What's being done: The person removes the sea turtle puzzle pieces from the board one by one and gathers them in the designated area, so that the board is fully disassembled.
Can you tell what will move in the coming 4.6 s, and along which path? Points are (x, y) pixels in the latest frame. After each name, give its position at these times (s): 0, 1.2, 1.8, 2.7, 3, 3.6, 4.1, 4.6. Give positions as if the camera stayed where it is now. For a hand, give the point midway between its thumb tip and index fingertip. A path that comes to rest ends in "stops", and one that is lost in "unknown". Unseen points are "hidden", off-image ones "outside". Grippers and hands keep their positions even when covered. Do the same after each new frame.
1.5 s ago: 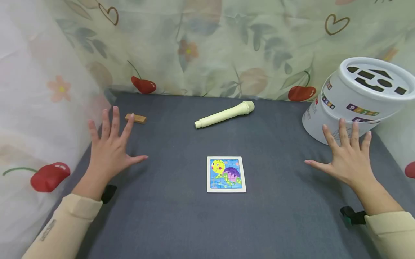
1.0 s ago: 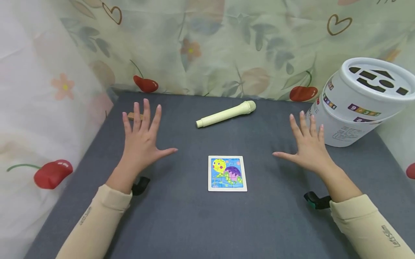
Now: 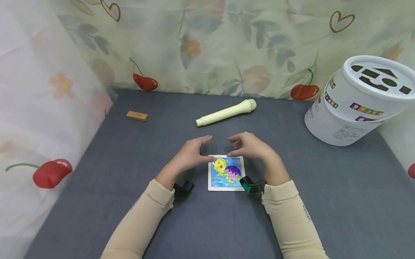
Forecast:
blue and yellow corner puzzle piece: (216, 163) (216, 163) (216, 163) (216, 164) (216, 163) (217, 162) (226, 156) (248, 153)
left hand: (214, 147) (216, 160) stops
right hand: (227, 147) (216, 160) (214, 158) (216, 159) (217, 160) (218, 158) (228, 152) (247, 148)

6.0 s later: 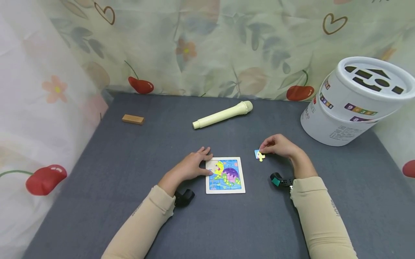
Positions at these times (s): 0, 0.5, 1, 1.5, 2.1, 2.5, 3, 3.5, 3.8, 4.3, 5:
right hand: (258, 150) (259, 149) (247, 148) (224, 161) (221, 162) (220, 160) (224, 160) (227, 161) stops

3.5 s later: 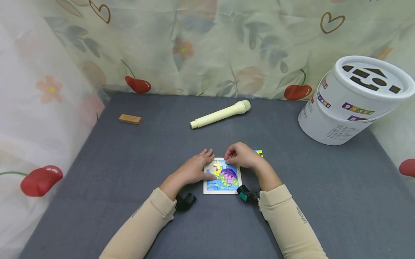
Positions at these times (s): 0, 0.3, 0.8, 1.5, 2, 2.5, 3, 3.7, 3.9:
blue edge puzzle piece with yellow tab: (220, 165) (221, 164) (221, 164) (221, 164) (221, 164) (221, 163) (235, 157) (263, 154) (269, 153)
right hand: (225, 160) (225, 161) (225, 160) (225, 160) (226, 162) (225, 160) (239, 154) (267, 151) (271, 149)

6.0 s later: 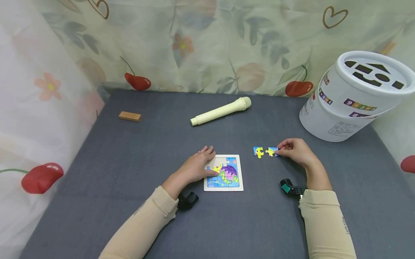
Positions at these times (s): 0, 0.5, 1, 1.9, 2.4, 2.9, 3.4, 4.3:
right hand: (274, 150) (274, 150) (265, 146) (229, 158) (230, 160) (229, 158) (229, 157) (233, 156)

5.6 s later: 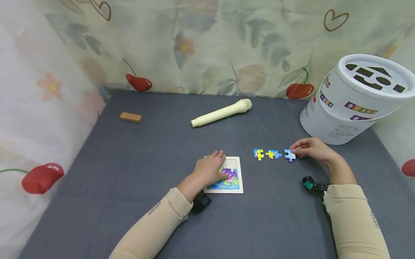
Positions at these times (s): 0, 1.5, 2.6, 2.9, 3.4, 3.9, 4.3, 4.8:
left hand: (228, 164) (227, 164) (211, 168) stops
right hand: (288, 149) (286, 151) (269, 146) (259, 147) (239, 149) (219, 161) (212, 168) (215, 170)

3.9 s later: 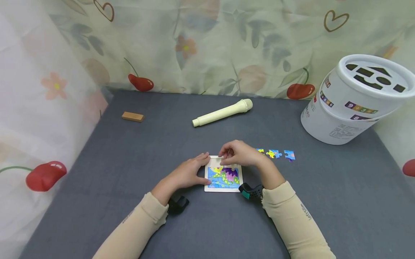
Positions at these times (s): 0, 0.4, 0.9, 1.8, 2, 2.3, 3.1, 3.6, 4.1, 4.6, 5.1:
blue puzzle piece with yellow turtle neck: (213, 172) (213, 172) (213, 172) (213, 171) (213, 171) (213, 171) (214, 168) (242, 170) (259, 168) stops
right hand: (220, 160) (213, 167) (216, 169) (217, 170) (217, 170) (217, 169) (217, 166) (242, 164) (259, 163) stops

